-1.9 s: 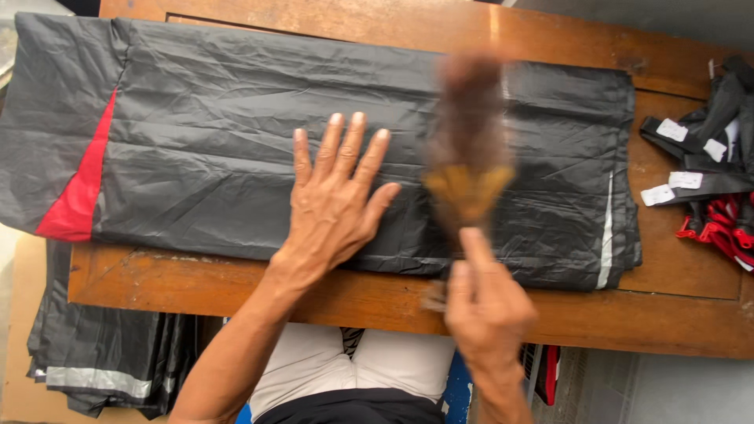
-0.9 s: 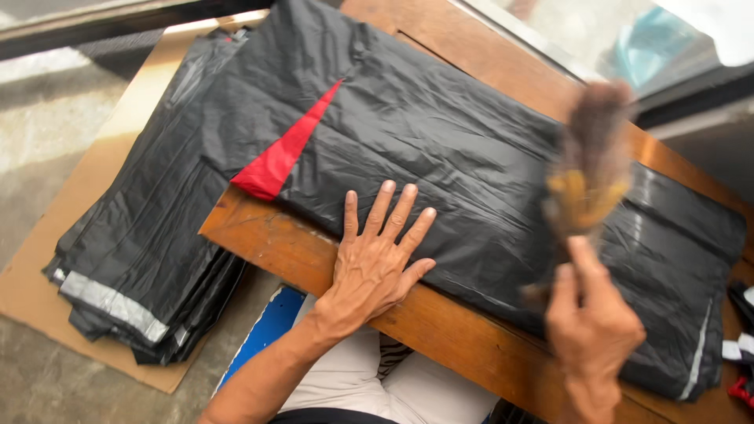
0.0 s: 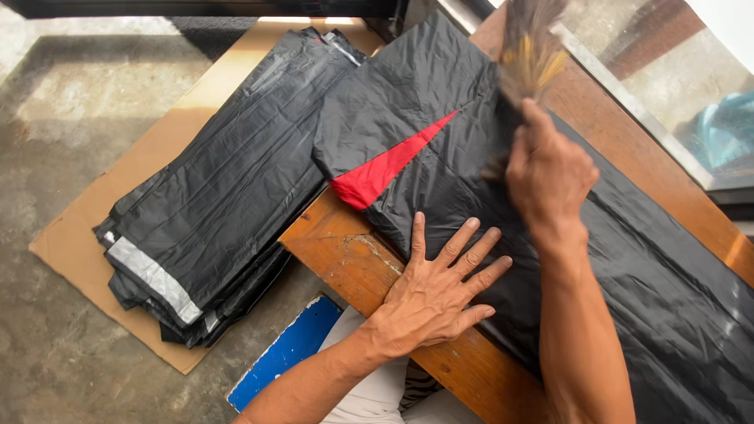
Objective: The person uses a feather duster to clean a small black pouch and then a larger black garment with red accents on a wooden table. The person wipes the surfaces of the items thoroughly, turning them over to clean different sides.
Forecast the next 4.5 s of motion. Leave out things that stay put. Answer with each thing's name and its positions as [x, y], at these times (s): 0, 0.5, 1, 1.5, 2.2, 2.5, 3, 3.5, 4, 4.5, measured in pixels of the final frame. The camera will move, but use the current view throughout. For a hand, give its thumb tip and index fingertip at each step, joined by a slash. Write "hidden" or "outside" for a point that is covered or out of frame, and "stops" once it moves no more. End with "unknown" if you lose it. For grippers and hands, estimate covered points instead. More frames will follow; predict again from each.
feather duster: [528, 65] [733, 224] [528, 336] [593, 400] outside outside outside outside [671, 359] [748, 395]
black garment with red accents: [554, 236] [554, 248] [582, 271] [599, 270] [655, 362] [642, 421] [586, 281] [595, 287] [574, 258] [584, 255]
left hand: [493, 316]/[512, 263] [502, 319]/[524, 269] [512, 329]/[523, 314] [536, 311]/[541, 301] [545, 360]/[589, 345] [655, 275]/[630, 240] [602, 212]/[678, 167] [557, 403]/[610, 385] [626, 375]/[663, 336] [637, 381]/[680, 331]
right hand: [519, 145]/[518, 115] [691, 287]/[717, 275] [601, 393]/[619, 400] outside outside outside outside outside outside outside

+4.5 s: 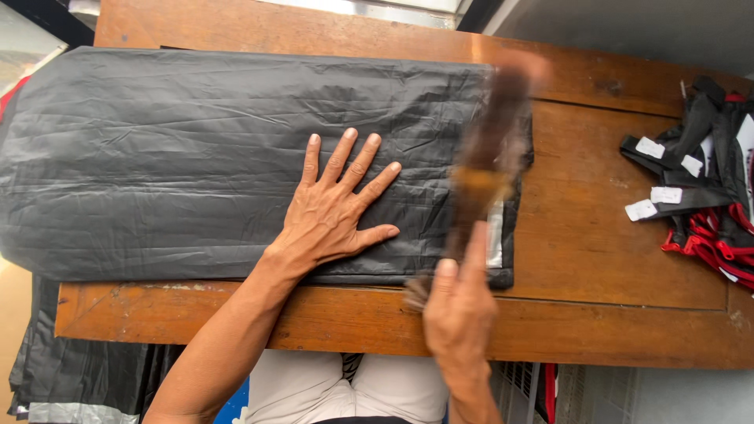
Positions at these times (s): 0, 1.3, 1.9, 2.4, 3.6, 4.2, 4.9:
feather duster: [483, 183] [546, 156] [526, 161] [536, 179] [349, 174] [362, 170] [398, 143]
black garment with red accents: [259, 167] [266, 153] [257, 159] [268, 160] [316, 158] [312, 168] [297, 171]
left hand: [399, 235]/[399, 170] [412, 232]/[413, 163] [418, 235]/[420, 168] [363, 188]/[344, 125] [321, 161]/[315, 126] [313, 161]/[301, 140] [291, 151]/[268, 99]
right hand: [451, 268]/[487, 233] [516, 224]/[530, 200] [499, 234]/[512, 209] [498, 251]/[516, 225] [395, 243]/[389, 213] [406, 238]/[397, 206] [381, 223]/[387, 184]

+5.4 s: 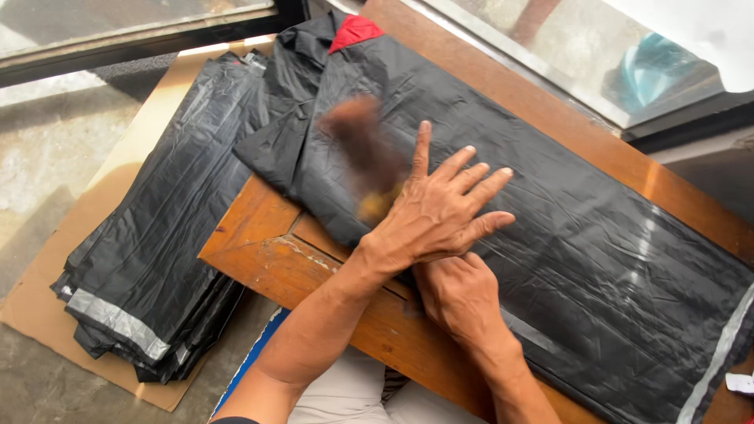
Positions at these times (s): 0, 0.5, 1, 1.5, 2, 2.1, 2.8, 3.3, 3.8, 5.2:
feather duster: [377, 188] [369, 155] [397, 137] [437, 127] [252, 124] [296, 90] [244, 146] [329, 181] [413, 224] [743, 411]
black garment with red accents: [483, 224] [483, 224] [483, 224] [483, 224] [414, 165] [409, 167] [413, 175] [438, 201] [478, 229] [560, 257]
left hand: [512, 227]/[507, 176] [503, 230]/[493, 176] [504, 209]/[502, 172] [261, 78]/[234, 85] [216, 44]/[230, 82] [189, 34]/[258, 66] [188, 26]/[246, 47] [229, 36]/[252, 62] [360, 101]/[344, 71] [590, 339]/[608, 278]
right hand: [436, 267]/[438, 286] [415, 240]/[416, 234] [437, 236]/[444, 220] [444, 215]/[453, 181] [286, 217]/[278, 172] [310, 192]/[314, 147] [272, 250]/[273, 203] [336, 289]/[344, 248] [391, 309]/[406, 276] outside

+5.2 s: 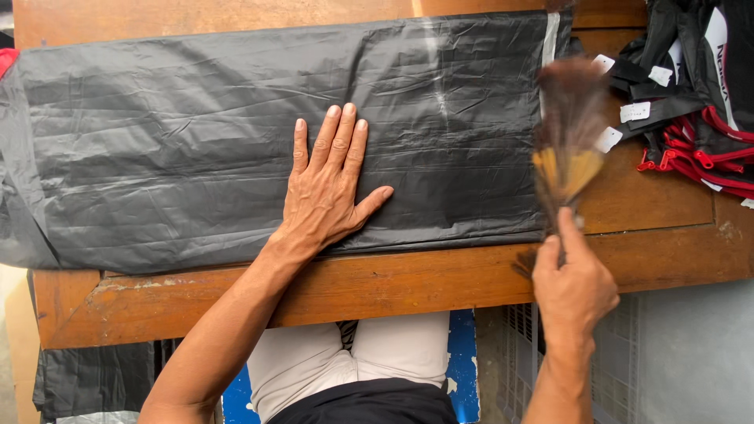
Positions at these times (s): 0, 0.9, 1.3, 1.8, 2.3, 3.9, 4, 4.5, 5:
feather duster: [565, 165] [359, 174] [525, 111] [295, 355] [250, 313] [392, 122] [397, 125] [473, 124] [476, 132]
black garment with red accents: [289, 141] [282, 142] [269, 141] [263, 148] [241, 152] [266, 190] stops
left hand: [395, 193]/[369, 127] [374, 255]/[373, 218] [315, 254]/[314, 222] [232, 256]/[252, 225] [205, 208]/[217, 205] unknown
right hand: [552, 245]/[555, 218] [418, 238]/[405, 214] [516, 209]/[538, 200] [366, 292]/[383, 296] [327, 254]/[346, 265] [468, 169]/[484, 170] [463, 168]/[483, 173] [508, 186]/[530, 188] [503, 206]/[527, 208]

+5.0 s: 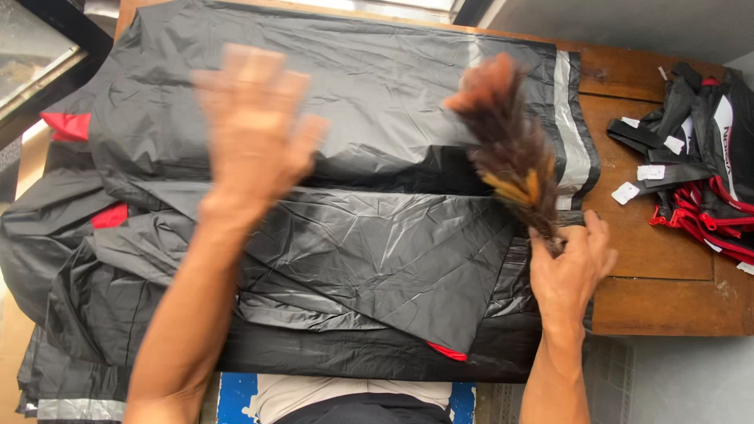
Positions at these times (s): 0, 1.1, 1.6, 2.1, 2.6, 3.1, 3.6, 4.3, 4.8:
feather duster: [515, 171] [551, 82] [452, 120] [498, 107] [339, 112] [323, 97] [478, 80] [308, 77] [125, 99]
black garment with red accents: [324, 194] [321, 192] [317, 195] [314, 196] [310, 192] [310, 197] [309, 205] [304, 191] [304, 191]
left hand: [317, 134]/[300, 89] [460, 178]/[452, 121] [457, 176]/[444, 134] [421, 145]/[412, 101] [329, 152]/[319, 121] [331, 146]/[318, 114] [288, 118]/[276, 100] outside/[1, 120] [22, 112]/[34, 84]
right hand: [534, 239]/[556, 243] [547, 178]/[546, 147] [499, 197]/[490, 177] [519, 205]/[522, 168] [377, 197]/[365, 167] [373, 183]/[360, 149] [481, 172]/[488, 142] [315, 161]/[326, 130] [199, 175]/[191, 141]

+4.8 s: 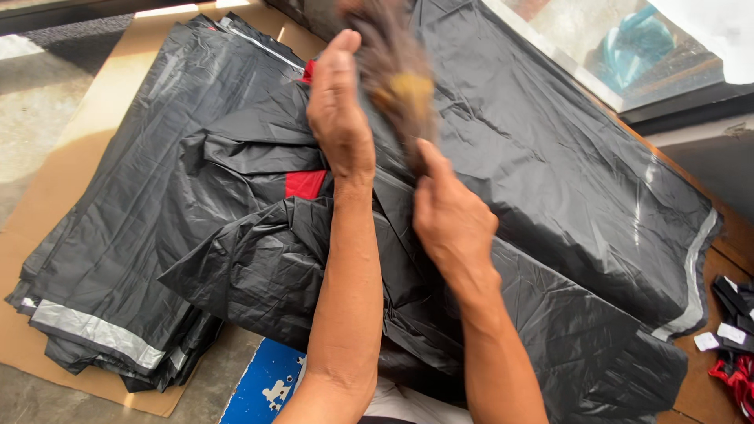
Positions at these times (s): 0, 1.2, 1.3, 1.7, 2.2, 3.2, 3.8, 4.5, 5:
feather duster: [401, 88] outside outside [730, 319] [736, 323] [717, 263] [715, 280] [580, 288] [587, 260]
black garment with red accents: [448, 218] [448, 218] [448, 218] [454, 232] [447, 231] [435, 229] [426, 230] [401, 214] [401, 212]
left hand: [344, 72]/[351, 44] [579, 294]/[614, 247] [536, 380]/[618, 345] [609, 408]/[608, 404] unknown
right hand: [433, 191]/[430, 151] [702, 373]/[693, 375] [692, 377]/[681, 379] [684, 379]/[677, 381] [688, 383]/[678, 384] [685, 325]/[694, 303] [691, 347]/[701, 330] [589, 372]/[600, 352] [601, 344]/[611, 322]

